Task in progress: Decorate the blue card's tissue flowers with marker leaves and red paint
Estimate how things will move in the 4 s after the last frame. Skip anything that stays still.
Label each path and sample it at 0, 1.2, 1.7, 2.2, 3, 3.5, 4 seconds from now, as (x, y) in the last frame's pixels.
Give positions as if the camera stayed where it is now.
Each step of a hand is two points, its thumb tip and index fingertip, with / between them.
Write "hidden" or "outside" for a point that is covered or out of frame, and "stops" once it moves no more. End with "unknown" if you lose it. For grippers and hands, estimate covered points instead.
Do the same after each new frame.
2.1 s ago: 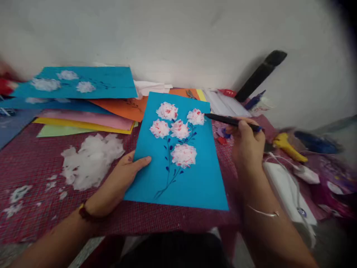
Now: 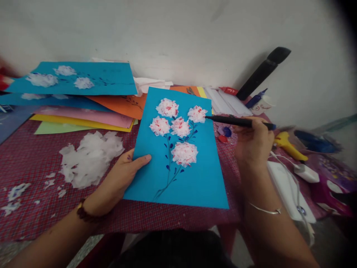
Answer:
black marker pen: (239, 122) (227, 123) (233, 121) (223, 124) (221, 124) (221, 124) (218, 121)
right hand: (253, 121)/(246, 121) (239, 121)/(233, 121) (249, 118)/(242, 121) (237, 121)/(231, 121) (233, 123)/(228, 122) (239, 120)/(230, 122) (235, 120)/(228, 125)

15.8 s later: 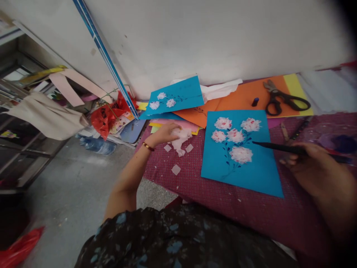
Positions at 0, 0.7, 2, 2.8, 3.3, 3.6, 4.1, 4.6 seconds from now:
black marker pen: (296, 150) (295, 151) (292, 152) (291, 153) (291, 153) (293, 153) (207, 133) (175, 132)
pile of white tissue pieces: (180, 139) (173, 132) stops
left hand: (178, 137)/(181, 130) (187, 140)/(191, 141) (167, 133)/(169, 129) (182, 145)/(184, 147) (181, 143)/(181, 146) (180, 145)/(181, 144) (180, 145)/(182, 145) (172, 125)/(181, 130)
right hand: (304, 150)/(297, 148) (298, 151)/(294, 147) (294, 151)/(289, 148) (290, 150)/(287, 148) (291, 151)/(286, 149) (293, 150)/(287, 149) (205, 146)/(199, 143) (179, 140)/(172, 142)

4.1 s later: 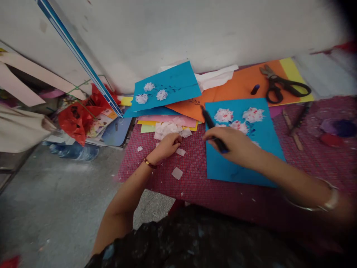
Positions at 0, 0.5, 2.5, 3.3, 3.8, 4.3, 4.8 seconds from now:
black marker pen: (213, 130) (172, 131) (174, 122) (169, 123) stops
left hand: (177, 144)/(180, 144) (168, 122)/(179, 127) (181, 127)/(181, 127) (177, 124)/(177, 129) stops
right hand: (212, 145)/(204, 142) (178, 140)/(169, 143) (186, 143)/(186, 142) (181, 140)/(179, 135) (181, 141)/(181, 137) (178, 142)/(179, 137) (178, 152)/(179, 147)

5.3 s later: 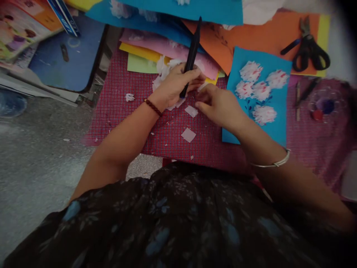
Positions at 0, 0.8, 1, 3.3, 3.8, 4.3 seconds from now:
black marker pen: (192, 57) (174, 23) (175, 14) outside outside outside
left hand: (202, 69)/(199, 72) (202, 43)/(192, 53) (188, 9)/(198, 43) (189, 75)/(197, 67) (203, 87)/(200, 88) (196, 66)/(196, 64)
right hand: (197, 108)/(197, 104) (228, 153)/(227, 156) (246, 158)/(236, 156) outside outside outside

